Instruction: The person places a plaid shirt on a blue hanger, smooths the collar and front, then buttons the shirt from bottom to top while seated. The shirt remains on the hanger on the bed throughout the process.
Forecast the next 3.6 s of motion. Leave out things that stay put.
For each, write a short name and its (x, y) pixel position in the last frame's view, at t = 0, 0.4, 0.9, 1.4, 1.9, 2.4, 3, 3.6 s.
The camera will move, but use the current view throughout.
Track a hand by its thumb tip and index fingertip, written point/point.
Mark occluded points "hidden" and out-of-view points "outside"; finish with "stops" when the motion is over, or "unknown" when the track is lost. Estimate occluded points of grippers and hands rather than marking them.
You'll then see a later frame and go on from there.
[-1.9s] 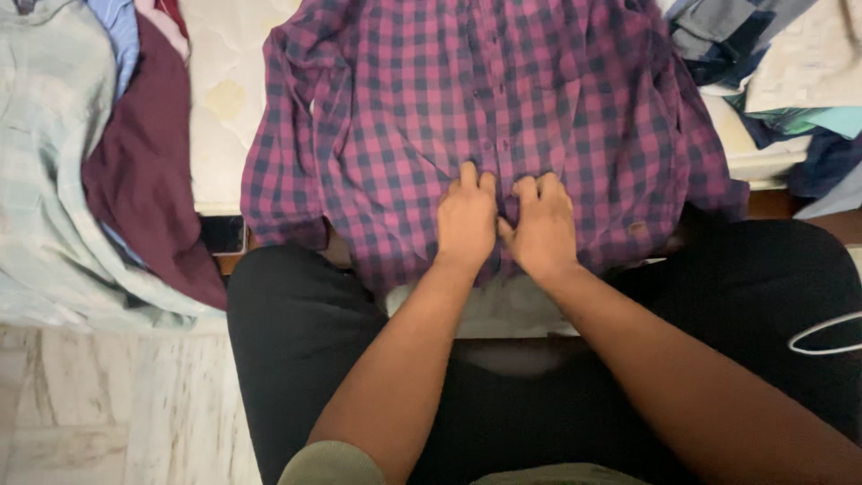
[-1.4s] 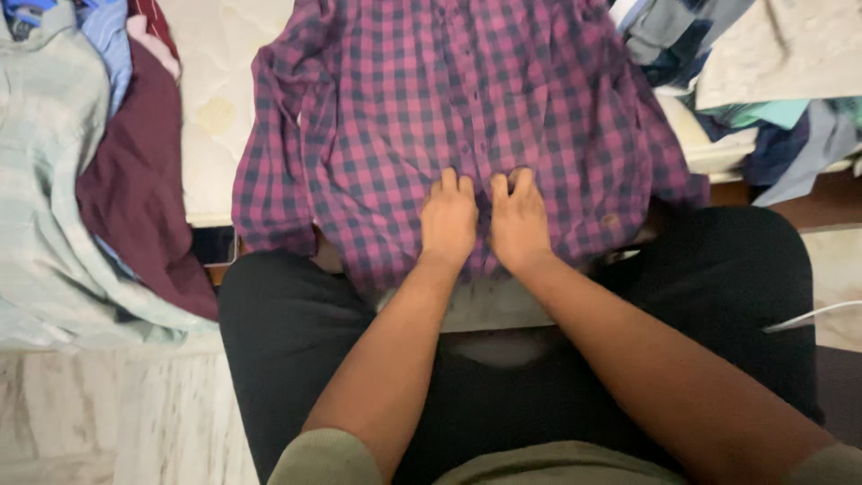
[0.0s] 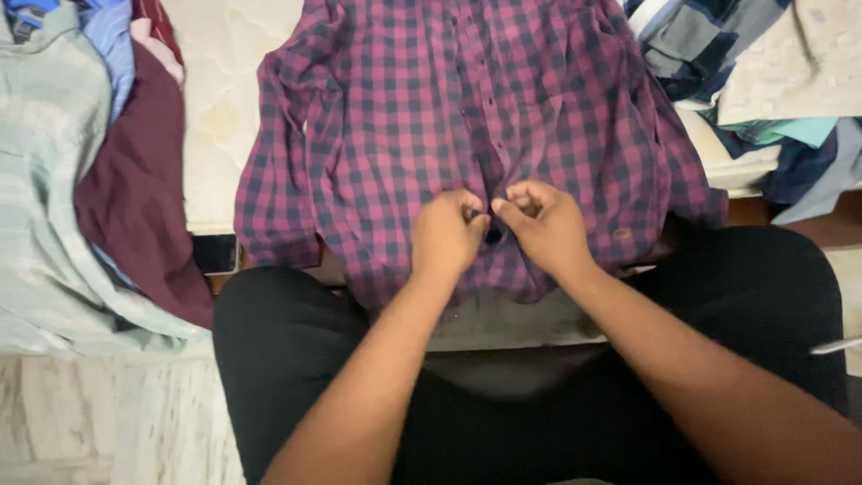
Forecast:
left hand: (485, 219)/(476, 207) (484, 218)/(478, 213) (479, 210)/(486, 208) (479, 210)/(484, 211) (484, 206)/(488, 206) (487, 211)/(491, 207) (490, 207)/(491, 198) (479, 194)/(480, 183)
right hand: (497, 199)/(509, 205) (492, 205)/(500, 200) (495, 215)/(497, 200) stops

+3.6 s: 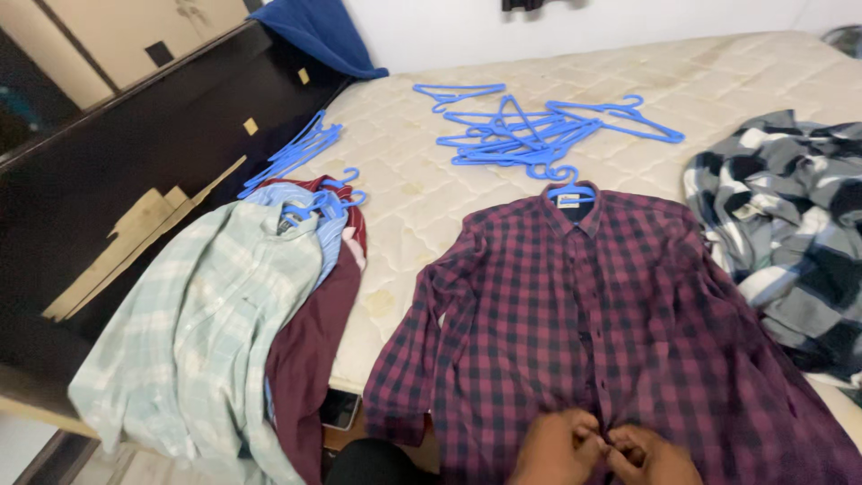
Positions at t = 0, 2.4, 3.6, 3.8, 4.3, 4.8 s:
left hand: (594, 435)/(594, 423) (308, 277)/(308, 290) (612, 460)/(602, 444) (615, 457)/(607, 449) (601, 423)/(604, 402) (605, 424)/(591, 389)
right hand: (606, 449)/(615, 435) (595, 436)/(598, 432) (627, 467)/(632, 457) (623, 466)/(638, 464) (610, 478)/(626, 484) outside

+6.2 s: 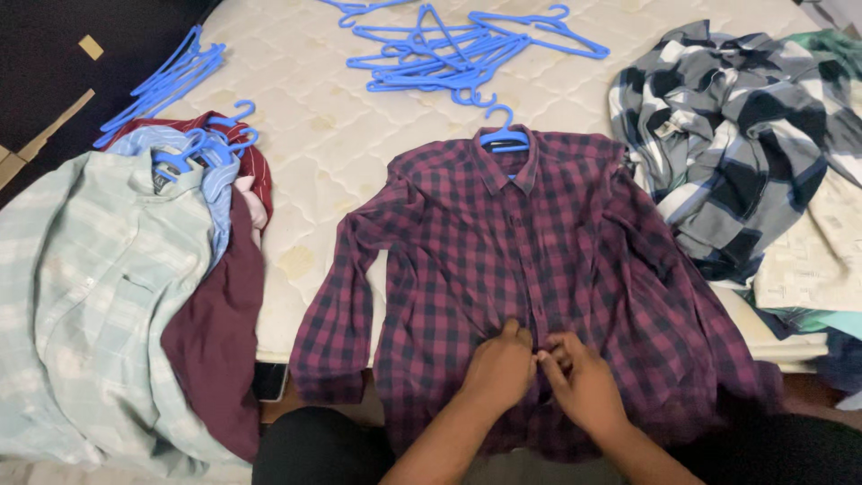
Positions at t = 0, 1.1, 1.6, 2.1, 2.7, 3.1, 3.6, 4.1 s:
left hand: (534, 357)/(523, 344) (534, 355)/(535, 354) (537, 368)/(534, 357) (540, 369)/(536, 365) (532, 363)/(536, 367) (537, 365)/(541, 370) (533, 361)/(535, 368) (539, 380)/(528, 379)
right hand: (541, 354)/(550, 342) (563, 346)/(571, 336) (549, 357)/(549, 354) (556, 376)/(566, 373) (547, 374)/(547, 363) (548, 371)/(549, 368) (540, 372)/(545, 364) (563, 350)/(566, 341)

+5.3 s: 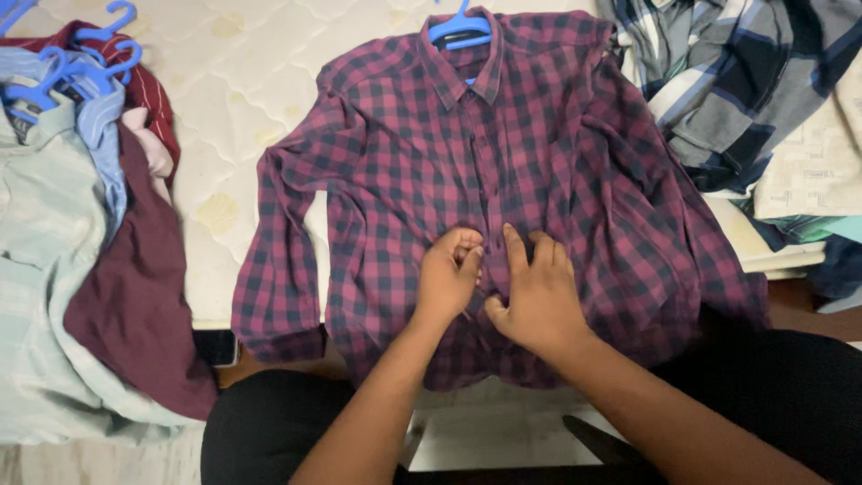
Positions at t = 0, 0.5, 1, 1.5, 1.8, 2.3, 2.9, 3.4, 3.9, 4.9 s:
purple plaid shirt with blue hanger: (498, 202) (500, 214) (503, 210) (498, 209) (496, 209) (495, 211) (496, 208) (498, 204) (501, 204) (515, 283)
left hand: (480, 252)/(482, 246) (488, 266)/(481, 254) (492, 253)/(487, 250) (495, 259)/(498, 249) (492, 260)/(495, 250) (494, 254)/(495, 248) (494, 251)/(493, 246) (495, 255)/(492, 235) (410, 226)/(387, 209) (336, 310)/(331, 312)
right hand: (494, 302)/(511, 228) (524, 252)/(534, 247) (516, 251)/(525, 244) (506, 266)/(508, 253) (503, 272)/(506, 255) (500, 276)/(500, 260) (511, 260)/(507, 245) (516, 253)/(509, 240) (611, 180)/(614, 167) outside

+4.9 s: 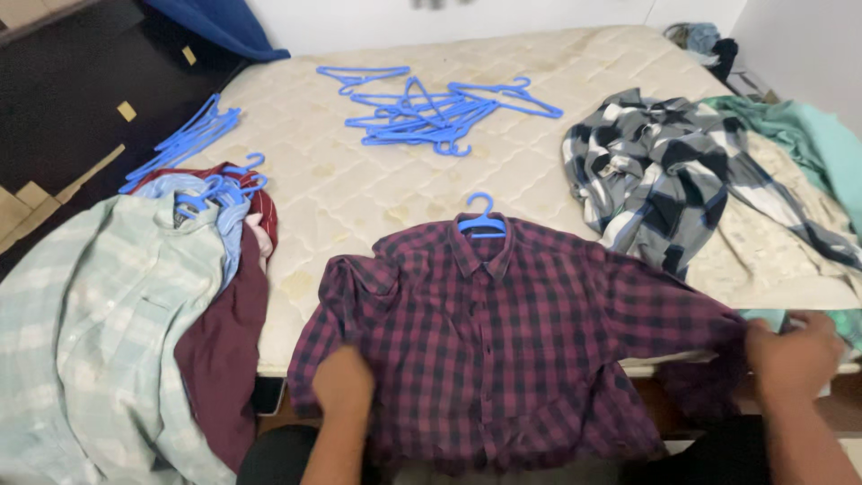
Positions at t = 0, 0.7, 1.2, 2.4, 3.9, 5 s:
purple plaid shirt with blue hanger: (492, 344) (474, 324) stops
left hand: (362, 356)/(357, 359) (457, 338)/(460, 333) (467, 348)/(462, 341) (470, 340)/(468, 337) (477, 331)/(473, 335) (468, 335)/(465, 340)
right hand: (752, 316)/(783, 321) (462, 353)/(475, 330) (481, 342)/(483, 336) (489, 326)/(492, 326) (478, 338)/(479, 328) (470, 348)/(473, 340)

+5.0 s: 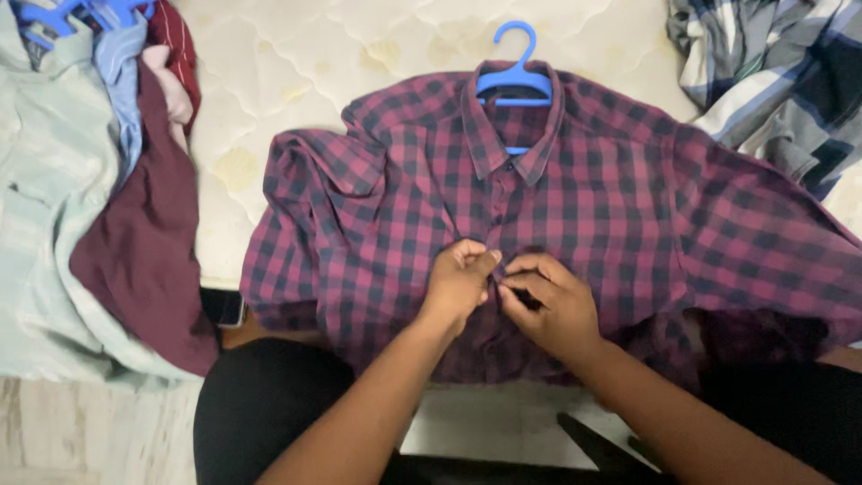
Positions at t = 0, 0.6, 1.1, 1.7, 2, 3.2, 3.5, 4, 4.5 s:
purple plaid shirt with blue hanger: (509, 240) (505, 236) (508, 253) (542, 258) (534, 260) (519, 254) stops
left hand: (496, 256)/(491, 261) (503, 263)/(497, 250) (508, 272)/(500, 255) (546, 338)/(542, 323) (526, 281)/(529, 256) (511, 272)/(507, 270) (510, 268)/(510, 269) (508, 264)/(514, 271) (510, 271)/(516, 270)
right hand: (503, 292)/(509, 281) (514, 276)/(514, 258) (517, 285)/(513, 268) (545, 262)/(555, 248) (540, 289)/(553, 256) (529, 273)/(531, 264) (524, 271)/(524, 259) stops

